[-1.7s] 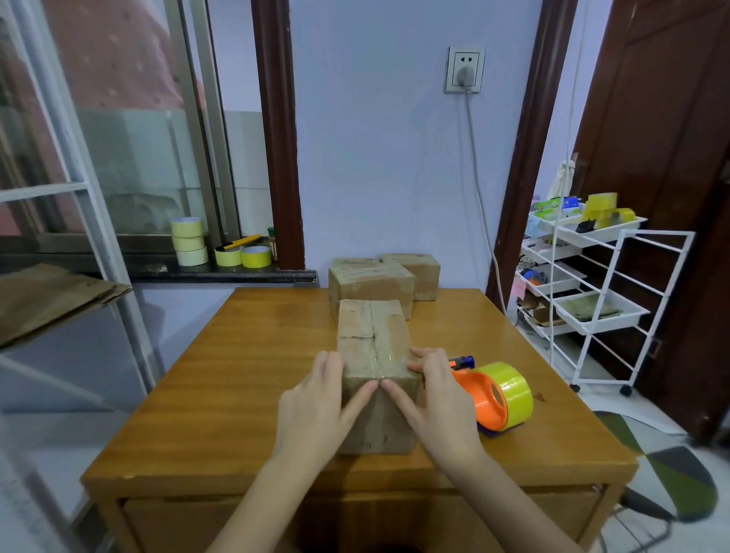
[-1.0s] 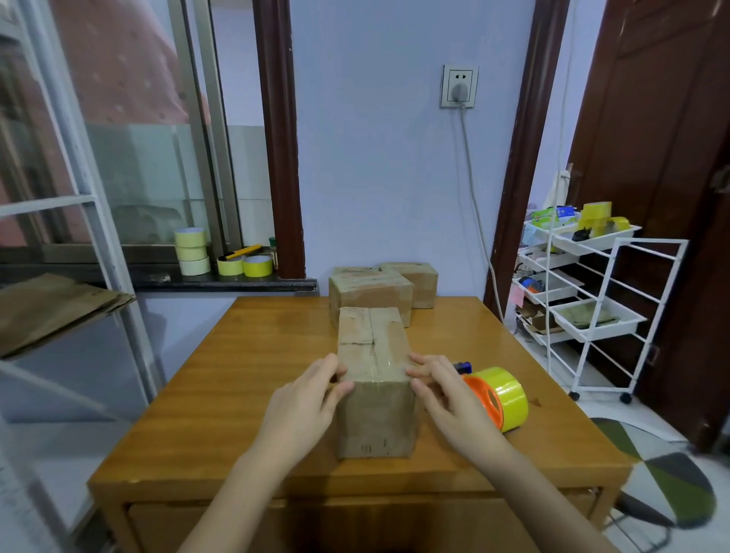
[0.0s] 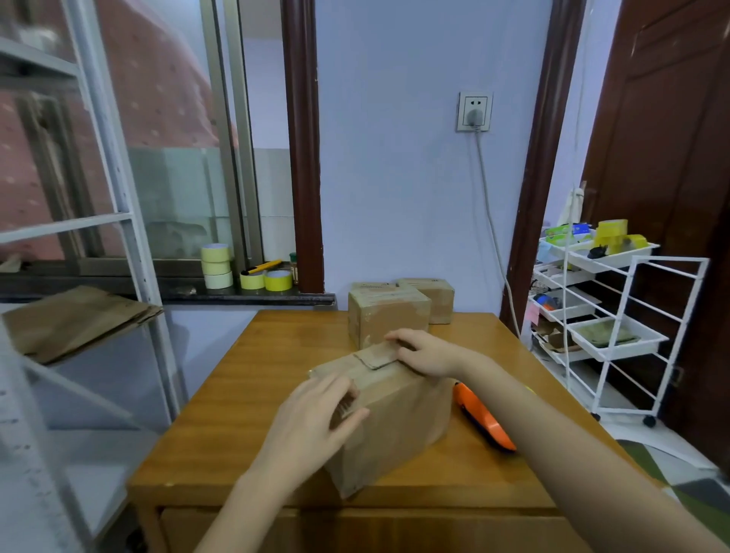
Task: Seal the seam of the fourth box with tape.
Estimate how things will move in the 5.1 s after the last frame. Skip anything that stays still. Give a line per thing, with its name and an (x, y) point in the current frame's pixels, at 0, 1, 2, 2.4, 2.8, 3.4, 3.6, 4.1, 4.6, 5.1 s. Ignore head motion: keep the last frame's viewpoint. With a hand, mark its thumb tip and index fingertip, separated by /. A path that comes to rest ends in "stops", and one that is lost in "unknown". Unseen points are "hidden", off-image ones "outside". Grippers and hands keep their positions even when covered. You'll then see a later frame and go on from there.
brown cardboard box: (382, 410) (403, 394) (407, 386) stops
blue and orange tape dispenser with yellow roll: (488, 413) (488, 413) (488, 413) (517, 408) (558, 385) (540, 403) (545, 371) (490, 356) (477, 358) (468, 357)
left hand: (372, 409)/(365, 397) (371, 329)/(380, 324) (519, 467)/(520, 420) (518, 439)/(516, 432) (537, 371)/(538, 355) (487, 310)/(501, 303) (441, 346)/(447, 346) (402, 351)/(431, 381) (424, 370)/(434, 383) (412, 366)/(410, 371)
right hand: (398, 349)/(384, 338) (419, 372)/(429, 367) (524, 459)/(524, 414) (535, 455)/(532, 423) (539, 423)/(557, 364) (501, 417)/(523, 367) (511, 390)/(580, 337) (481, 360)/(543, 315) (472, 357)/(525, 319) (446, 364)/(515, 329)

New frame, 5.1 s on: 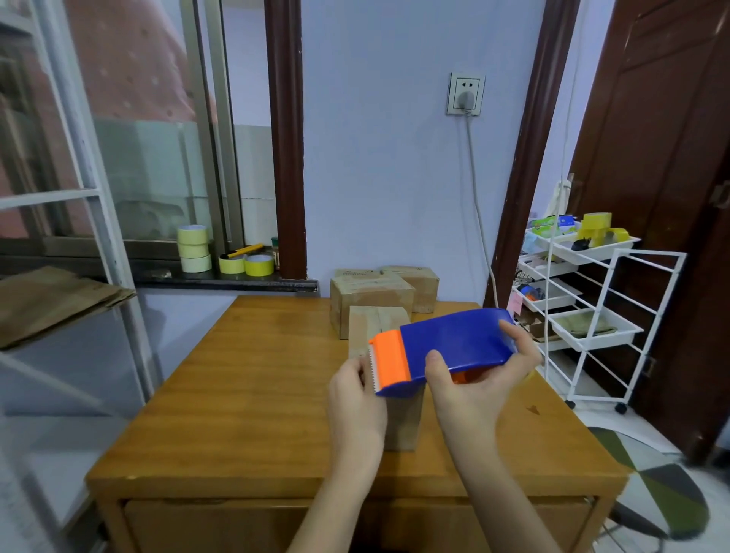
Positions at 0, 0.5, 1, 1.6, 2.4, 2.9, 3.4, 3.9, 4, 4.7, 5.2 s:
blue and orange tape dispenser with yellow roll: (445, 350) (534, 341) (520, 351) (503, 363) (491, 379) (488, 379) (487, 378) (483, 383) (488, 383) (529, 362) (479, 354)
left hand: (389, 357)/(387, 362) (302, 340)/(307, 376) (319, 337)/(304, 375) (320, 347)/(307, 384) (342, 373)/(335, 378) (379, 404)/(344, 370) (375, 409)/(376, 366) (414, 400)/(417, 369) (412, 380)/(416, 367) (410, 386)/(411, 376) (415, 383)/(418, 374)
right hand: (423, 357)/(495, 321) (520, 332)/(583, 307) (502, 342)/(562, 320) (487, 356)/(532, 329) (480, 368)/(518, 353) (477, 366)/(514, 352) (475, 367)/(511, 354) (483, 370)/(514, 361) (492, 368)/(521, 363) (526, 340)/(563, 334) (446, 344)/(472, 315)

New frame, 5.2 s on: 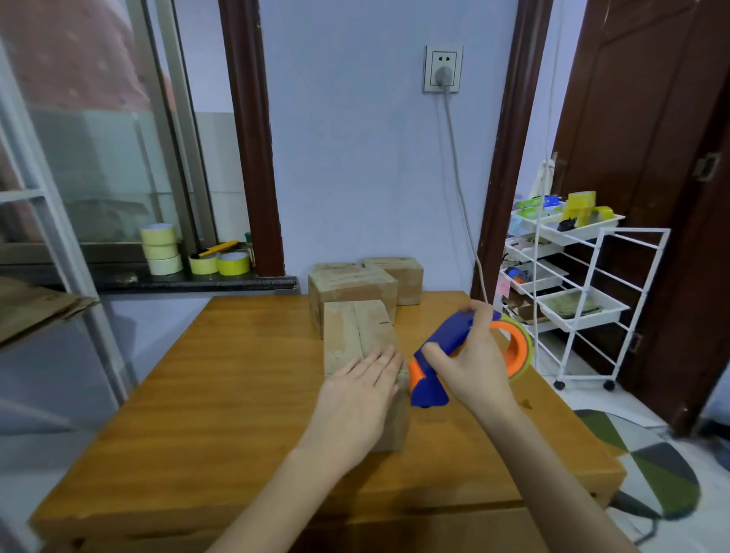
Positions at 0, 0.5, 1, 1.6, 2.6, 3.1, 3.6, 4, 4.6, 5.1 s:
brown cardboard box: (365, 375) (363, 375) (366, 373) (368, 373) (365, 380) (365, 378) (358, 389) (350, 387) (353, 381) (353, 381)
blue and orange tape dispenser with yellow roll: (465, 353) (459, 373) (479, 352) (449, 355) (471, 406) stops
left hand: (397, 390)/(401, 378) (396, 377)/(400, 352) (405, 383)/(412, 331) (402, 377)/(414, 328) (404, 380)/(398, 325) (345, 371)/(323, 348) (319, 380)/(308, 349) (299, 410)/(317, 365) (317, 394)/(325, 377) (323, 406)/(327, 380)
right hand: (429, 344)/(456, 312) (426, 356)/(448, 333) (455, 341)/(480, 290) (438, 383)/(451, 330) (481, 407)/(488, 369) (396, 372)/(401, 348) (402, 376)/(403, 348) (398, 398)/(376, 371) (392, 385)/(384, 376) (387, 397)/(382, 377)

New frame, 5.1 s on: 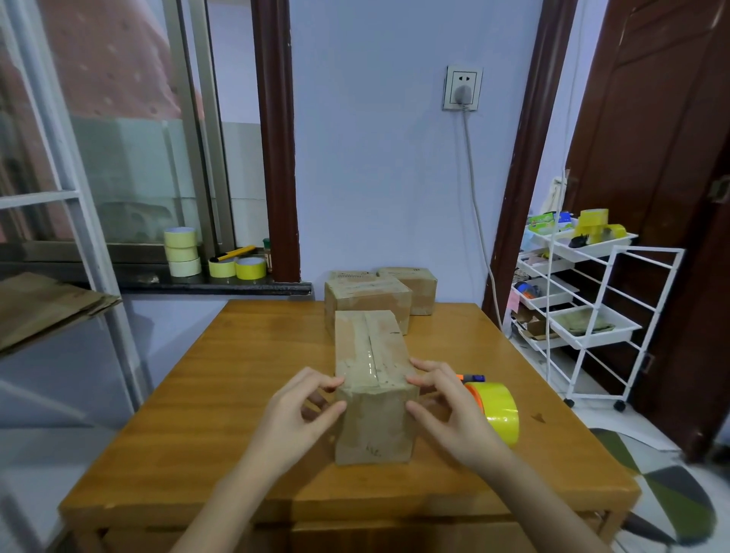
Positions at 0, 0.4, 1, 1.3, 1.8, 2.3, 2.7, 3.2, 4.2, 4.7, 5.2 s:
brown cardboard box: (374, 385) (375, 385) (374, 385) (375, 385) (376, 385) (375, 385) (375, 385) (382, 384) (374, 382) (372, 410) (369, 420)
left hand: (343, 409)/(349, 384) (347, 421)/(350, 379) (363, 382)/(345, 380) (356, 394)/(340, 390) (349, 385)/(342, 384) (350, 384)/(345, 388) (372, 399)/(376, 362) (363, 364)/(361, 338) (379, 451)/(409, 333) (330, 437)/(306, 339) (337, 368)/(335, 328)
right hand: (406, 403)/(403, 383) (402, 417)/(402, 384) (398, 383)/(412, 386) (399, 404)/(406, 382) (410, 392)/(404, 388) (408, 390)/(407, 390) (419, 400)/(409, 371) (387, 475)/(439, 372) (382, 447)/(414, 339) (407, 412)/(423, 334) (402, 404)/(393, 362)

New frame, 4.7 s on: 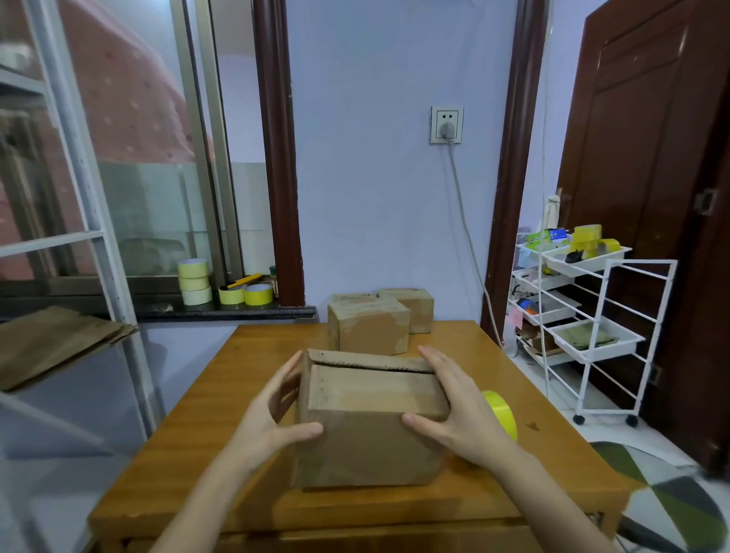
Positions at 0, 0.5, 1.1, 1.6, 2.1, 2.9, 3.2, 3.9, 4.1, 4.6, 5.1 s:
blue and orange tape dispenser with yellow roll: (494, 417) (494, 417) (494, 417) (481, 420) (506, 401) (472, 312) (412, 317) (356, 315) (358, 321) (350, 318) (356, 313)
left hand: (331, 439)/(309, 354) (336, 378)/(335, 344) (335, 391)/(350, 364) (356, 378)/(363, 361) (428, 397)/(441, 378) (431, 308)/(441, 297) (386, 289)/(402, 273) (299, 324)/(327, 339) (303, 328)/(321, 331) (314, 340)/(327, 348) (285, 316)/(293, 342)
right hand: (399, 416)/(413, 346) (395, 408)/(389, 374) (437, 385)/(435, 367) (470, 434)/(512, 403) (514, 418)/(530, 410) (485, 297)/(516, 256) (389, 334)/(436, 242) (352, 312)/(398, 272) (358, 317)/(403, 283) (343, 313)/(399, 279) (352, 303)/(401, 268)

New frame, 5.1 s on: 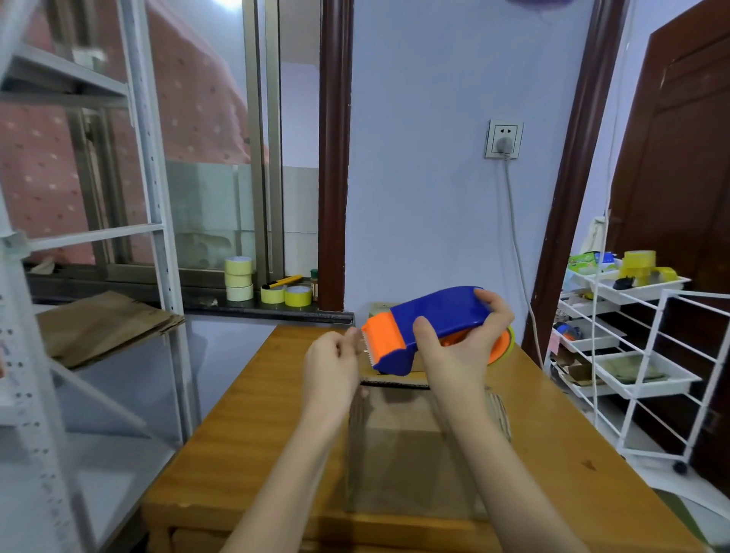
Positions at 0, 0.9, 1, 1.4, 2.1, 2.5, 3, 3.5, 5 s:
brown cardboard box: (422, 448) (422, 448) (422, 448) (422, 448) (421, 445) (421, 443) (425, 442) (428, 444) (409, 434)
blue and orange tape dispenser with yellow roll: (435, 330) (454, 367) (454, 367) (445, 359) (450, 369) (450, 370) (452, 371) (494, 375) (495, 362)
left hand: (346, 324)/(352, 350) (341, 363)/(342, 373) (344, 361)/(343, 373) (334, 375)/(333, 404) (355, 399)/(347, 407) (366, 394)/(359, 391) (398, 413)/(387, 369) (390, 422)/(377, 427) (427, 415)/(408, 371)
right hand: (419, 318)/(474, 286) (426, 358)/(460, 323) (424, 359)/(460, 324) (407, 360)/(432, 321) (415, 364)/(445, 336) (416, 364)/(446, 337) (417, 365)/(447, 338) (469, 360)/(502, 338) (469, 353)/(499, 328)

